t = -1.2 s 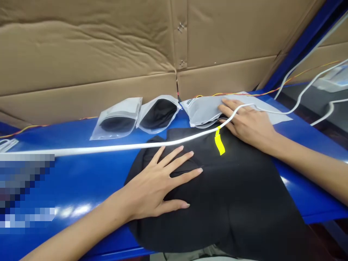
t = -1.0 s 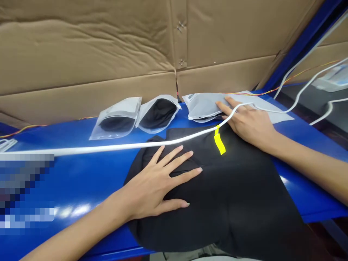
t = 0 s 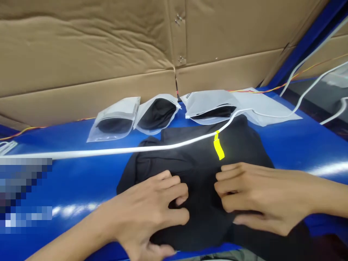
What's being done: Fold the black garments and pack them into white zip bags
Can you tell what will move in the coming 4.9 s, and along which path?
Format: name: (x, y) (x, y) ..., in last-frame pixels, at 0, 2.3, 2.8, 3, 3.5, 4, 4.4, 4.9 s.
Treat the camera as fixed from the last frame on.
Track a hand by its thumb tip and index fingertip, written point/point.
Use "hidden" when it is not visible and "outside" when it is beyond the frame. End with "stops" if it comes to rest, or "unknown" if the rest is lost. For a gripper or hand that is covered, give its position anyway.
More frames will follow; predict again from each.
black garment with orange lettering: (204, 188) (194, 173) (191, 166) (192, 166) (189, 172) (190, 176) (191, 176) (195, 177)
left hand: (172, 253)/(169, 228) (149, 155)/(155, 145) (153, 148)/(154, 144) (156, 154)/(155, 154) (155, 154)/(158, 152) (157, 154)/(153, 147) (157, 153)/(160, 145) (164, 190)/(185, 172)

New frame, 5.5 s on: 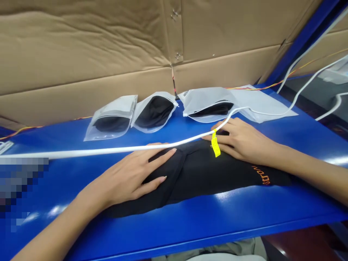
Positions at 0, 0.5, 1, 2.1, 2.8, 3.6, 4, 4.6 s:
black garment with orange lettering: (193, 173) (196, 169) (212, 176) (181, 170) (181, 165) (183, 167) (189, 162) (199, 156)
left hand: (163, 177)/(177, 154) (165, 197)/(184, 170) (177, 210)/(193, 168) (166, 159)/(163, 175) (161, 169)/(165, 167) (165, 171)/(180, 144) (177, 231)/(200, 183) (186, 222)/(201, 174)
right hand: (212, 143)/(205, 139) (225, 140)/(228, 136) (221, 147)/(205, 136) (205, 163)/(193, 140) (221, 146)/(201, 132) (219, 150)/(191, 147) (222, 146)/(200, 128) (208, 145)/(207, 115)

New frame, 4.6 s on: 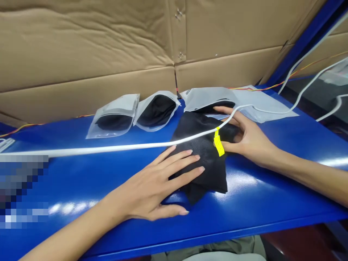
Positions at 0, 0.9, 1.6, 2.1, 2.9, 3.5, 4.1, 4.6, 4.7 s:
black garment with orange lettering: (202, 154) (198, 170) (196, 163) (192, 162) (191, 163) (208, 206) (217, 206) (197, 195) (198, 195)
white zip bag with barcode: (263, 104) (263, 104) (263, 104) (263, 104) (257, 107) (244, 132) (221, 141) stops
left hand: (190, 218)/(205, 171) (176, 169)/(194, 155) (181, 175)/(188, 155) (179, 176)/(184, 159) (176, 176)/(183, 161) (175, 204)/(188, 201) (186, 212)/(198, 200) (178, 202)/(195, 155) (180, 206)/(195, 155)
right hand: (212, 143)/(211, 114) (216, 193)/(191, 165) (212, 185)/(195, 167) (227, 117)/(226, 102) (227, 120)/(244, 126) (217, 157)/(212, 146) (242, 196)/(192, 159) (215, 209)/(208, 204) (213, 206)/(211, 205)

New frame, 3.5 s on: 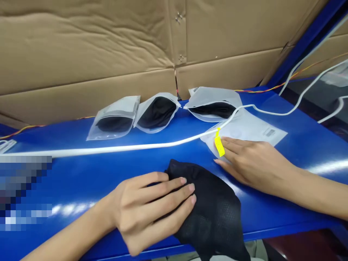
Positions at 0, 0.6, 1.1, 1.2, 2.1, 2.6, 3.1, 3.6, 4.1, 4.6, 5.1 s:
black garment with orange lettering: (208, 210) (217, 210) (197, 199) (198, 199) (208, 202) (208, 199) (209, 192) (207, 208) (199, 213) (210, 147) (209, 210)
white zip bag with barcode: (245, 134) (221, 144) (219, 142) (219, 142) (176, 155) (161, 175) (161, 173) (143, 181) (148, 175) (163, 159) (162, 147)
left hand: (174, 207)/(188, 205) (186, 216)/(198, 204) (178, 206)/(195, 158) (179, 211)/(195, 158) (171, 172)/(167, 166) (161, 172)/(146, 170) (163, 186)/(175, 165) (163, 163)/(150, 149) (161, 156)/(139, 154) (165, 183)/(178, 156) (155, 160)/(168, 141)
right hand: (218, 159)/(212, 149) (243, 202)/(192, 162) (215, 214)/(208, 208) (213, 210)/(211, 210) (221, 204)/(213, 201) (228, 199)/(214, 194) (241, 197)/(215, 188) (218, 212)/(216, 218) (211, 228)/(198, 240) (223, 150)/(204, 142) (223, 207)/(211, 205)

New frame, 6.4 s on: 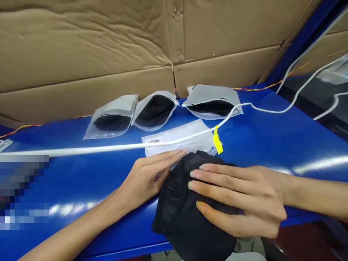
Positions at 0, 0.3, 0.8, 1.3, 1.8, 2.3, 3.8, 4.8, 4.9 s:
black garment with orange lettering: (195, 207) (194, 206) (193, 200) (193, 190) (192, 180) (191, 178) (191, 167) (190, 168) (199, 170)
white zip bag with barcode: (179, 142) (181, 143) (183, 141) (187, 139) (190, 137) (189, 139) (187, 144) (194, 146) (196, 150)
left hand: (172, 167)/(189, 152) (175, 175)/(196, 158) (170, 174)/(194, 161) (167, 172)/(172, 158) (157, 163)/(173, 159) (165, 164)/(169, 164) (177, 176)/(196, 156) (169, 171)/(193, 158) (174, 175)/(195, 161)
right hand: (204, 208)/(200, 212) (205, 204)/(196, 202) (218, 181)/(187, 172) (217, 168)/(198, 167) (220, 162)/(199, 161) (221, 157)/(196, 153) (211, 163)/(195, 164) (208, 181)/(190, 178) (208, 173)/(186, 170)

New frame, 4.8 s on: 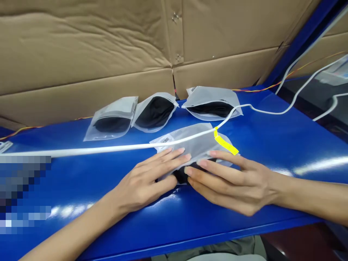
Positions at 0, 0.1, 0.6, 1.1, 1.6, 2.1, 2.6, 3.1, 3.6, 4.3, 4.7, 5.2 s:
black garment with orange lettering: (189, 170) (198, 172) (216, 148) (234, 128) (237, 125) (251, 123) (271, 121) (271, 121) (296, 116) hidden hidden (200, 170)
white zip bag with barcode: (193, 149) (195, 152) (231, 136) (259, 122) (264, 119) (275, 113) (275, 111) (275, 111) (281, 109) (267, 123) (228, 135) (205, 147)
left hand: (169, 173)/(193, 160) (173, 177)/(195, 163) (176, 174)/(190, 156) (176, 175)/(188, 156) unknown
right hand: (207, 183)/(190, 180) (207, 175)/(185, 171) (238, 149)/(227, 141) (251, 127)/(237, 119) (238, 126)/(229, 110) (238, 122)/(234, 102) (207, 173)/(189, 157) (212, 149)/(201, 132) (229, 122)/(240, 97) (218, 145)/(229, 124) (220, 166)/(201, 157) (216, 210)/(201, 203)

